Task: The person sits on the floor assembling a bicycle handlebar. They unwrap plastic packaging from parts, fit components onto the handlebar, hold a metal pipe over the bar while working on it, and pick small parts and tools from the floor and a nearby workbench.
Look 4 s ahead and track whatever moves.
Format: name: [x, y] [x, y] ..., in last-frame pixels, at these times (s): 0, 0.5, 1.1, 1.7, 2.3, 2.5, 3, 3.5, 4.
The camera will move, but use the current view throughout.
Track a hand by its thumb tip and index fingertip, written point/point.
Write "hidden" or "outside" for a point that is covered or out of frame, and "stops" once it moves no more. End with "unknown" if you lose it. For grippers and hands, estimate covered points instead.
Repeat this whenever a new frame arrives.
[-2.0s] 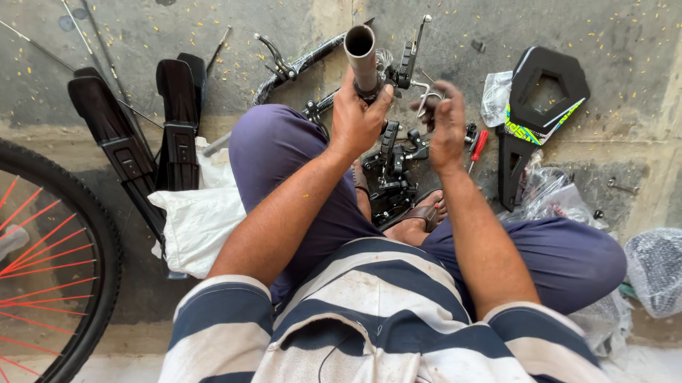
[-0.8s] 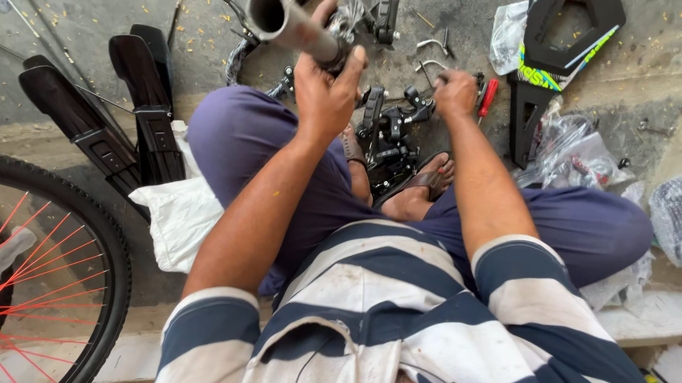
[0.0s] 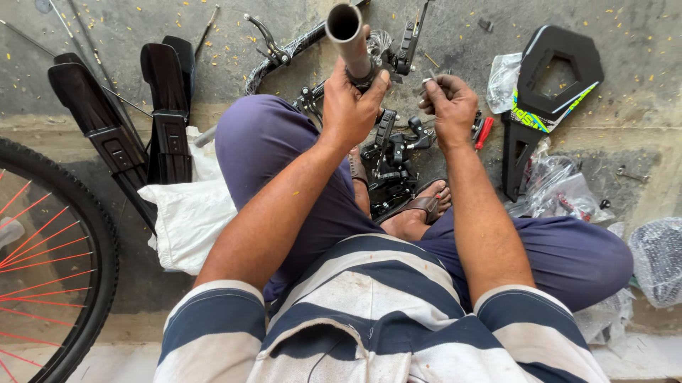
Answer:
metal hex key: [428, 82] [422, 70] [421, 71] [433, 60] [430, 66] [422, 70] [414, 67] [415, 70] hidden
left hand: [386, 76]/[364, 32] [390, 72]/[376, 48] [391, 73]/[375, 47] [393, 72]/[376, 46] [393, 73]/[375, 42] [392, 74]/[376, 49] [384, 73]/[365, 43] [389, 73]/[374, 55] [386, 63]/[361, 38]
right hand: [428, 79]/[429, 75] [422, 69]/[422, 61] [421, 69]/[422, 64] [454, 36]/[457, 15] [438, 60]/[445, 32] [418, 70]/[424, 49] [418, 56]/[412, 65] [423, 48]/[412, 69] [411, 114]/[421, 122]

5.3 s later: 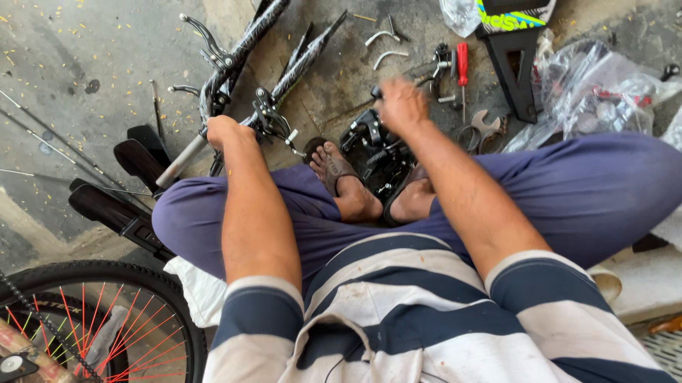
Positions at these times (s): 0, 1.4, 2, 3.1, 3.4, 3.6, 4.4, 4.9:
bicycle fork with steel steerer tube and brake arms: [216, 109] [225, 123] stops
curved silver brake guide tubes: [386, 48] [414, 70] hidden hidden hidden hidden hidden hidden
left hand: [198, 107]/[222, 124] [325, 81]/[314, 67] [309, 99]/[303, 89] [352, 133]/[341, 109] [360, 149]/[347, 129] [354, 140]/[347, 123] [385, 150]/[361, 132] [379, 140]/[356, 129]
right hand: [372, 104]/[381, 86] [417, 72]/[415, 61] unknown

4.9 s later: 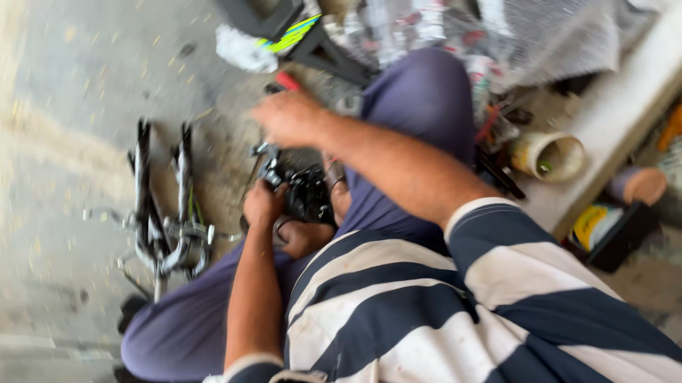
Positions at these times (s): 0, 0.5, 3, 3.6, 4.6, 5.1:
clear plastic bag with red print: [426, 27] [426, 27] hidden [408, 35] stops
black handlebar stem: hidden hidden hidden hidden [432, 144] [231, 173]
black handlebar stem: hidden hidden hidden hidden [409, 172] [212, 177]
clear plastic wrapper: hidden hidden hidden hidden [418, 144] [218, 168]
left hand: [289, 180]/[269, 184] [281, 195]/[266, 194] [289, 193]/[277, 188] [288, 198]/[275, 192] [356, 231]/[285, 160] [208, 176]/[218, 180]
right hand: [266, 138]/[247, 117] [456, 100]/[461, 105] unknown

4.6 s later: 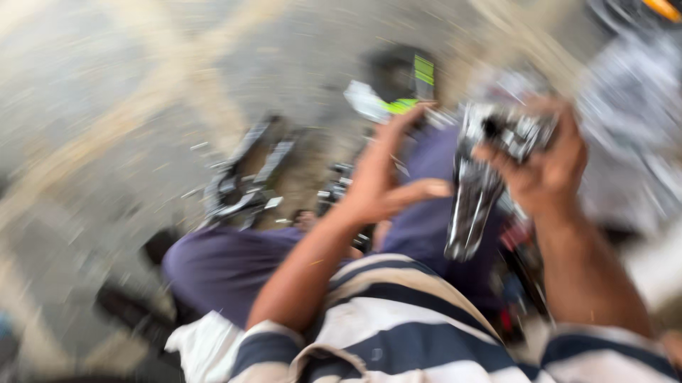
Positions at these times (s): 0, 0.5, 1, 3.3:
black handlebar stem: [501, 160] [333, 156] [338, 170] [450, 173]
black handlebar stem: [477, 176] [320, 153] [320, 161] [204, 197]
clear plastic wrapper: [492, 154] [324, 151] [329, 161] [252, 209]
left hand: [431, 188]/[413, 121] [327, 143]/[320, 158] [327, 143]/[327, 155] [119, 203]/[142, 204]
right hand: [480, 155]/[526, 122] [329, 168]/[333, 148] [325, 181]/[338, 165] [440, 201]/[452, 200]

